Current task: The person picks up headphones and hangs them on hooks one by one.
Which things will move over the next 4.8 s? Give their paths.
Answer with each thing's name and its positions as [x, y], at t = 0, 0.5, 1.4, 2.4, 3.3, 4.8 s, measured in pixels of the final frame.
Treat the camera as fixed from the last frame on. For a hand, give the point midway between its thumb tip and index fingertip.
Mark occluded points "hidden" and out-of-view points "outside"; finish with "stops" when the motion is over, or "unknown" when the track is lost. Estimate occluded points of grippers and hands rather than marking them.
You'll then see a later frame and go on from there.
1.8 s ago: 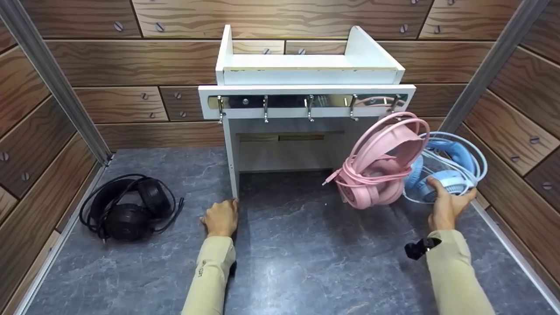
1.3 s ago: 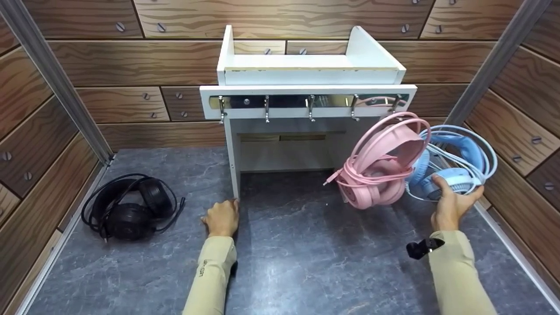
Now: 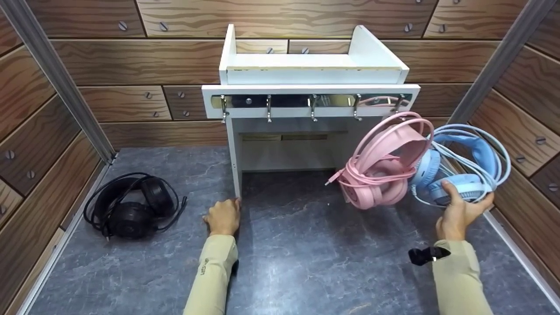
light blue headphones: [461, 166] [461, 166] [463, 168] [463, 175] [462, 179] [463, 185]
right hand: [469, 186] [468, 187] [472, 191] [471, 199] [472, 204] [475, 214]

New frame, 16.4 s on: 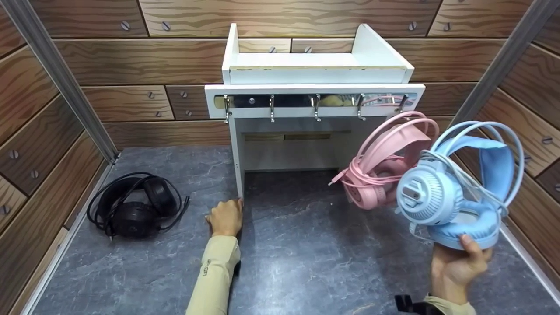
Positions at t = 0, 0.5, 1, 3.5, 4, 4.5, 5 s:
light blue headphones: hidden hidden [457, 183] [440, 181] [437, 180] [432, 178] [428, 178]

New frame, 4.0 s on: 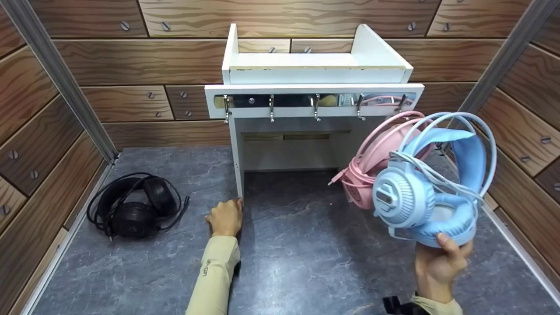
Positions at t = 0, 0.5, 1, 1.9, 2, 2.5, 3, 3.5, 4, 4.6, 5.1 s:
light blue headphones: [436, 179] [431, 177] [427, 177] [422, 177] [421, 177] [418, 177] [415, 176] [414, 175] [412, 175] [409, 175] [406, 175]
right hand: [447, 224] [445, 221] [445, 217] [441, 218] [441, 219] [438, 217] [435, 219] [435, 217] [434, 217] stops

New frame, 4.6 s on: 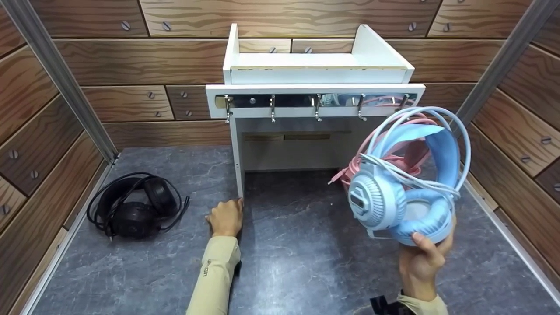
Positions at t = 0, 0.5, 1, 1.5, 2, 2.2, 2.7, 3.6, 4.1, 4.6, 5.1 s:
light blue headphones: [409, 175] [407, 175] [403, 175] [399, 174] [394, 174] [393, 174] [388, 175] [378, 176] [373, 176] [367, 176] [364, 175]
right hand: [432, 217] [431, 217] [428, 217] [424, 216] [422, 216] [421, 215] [417, 214] [408, 215] [404, 215] [398, 215] [396, 216]

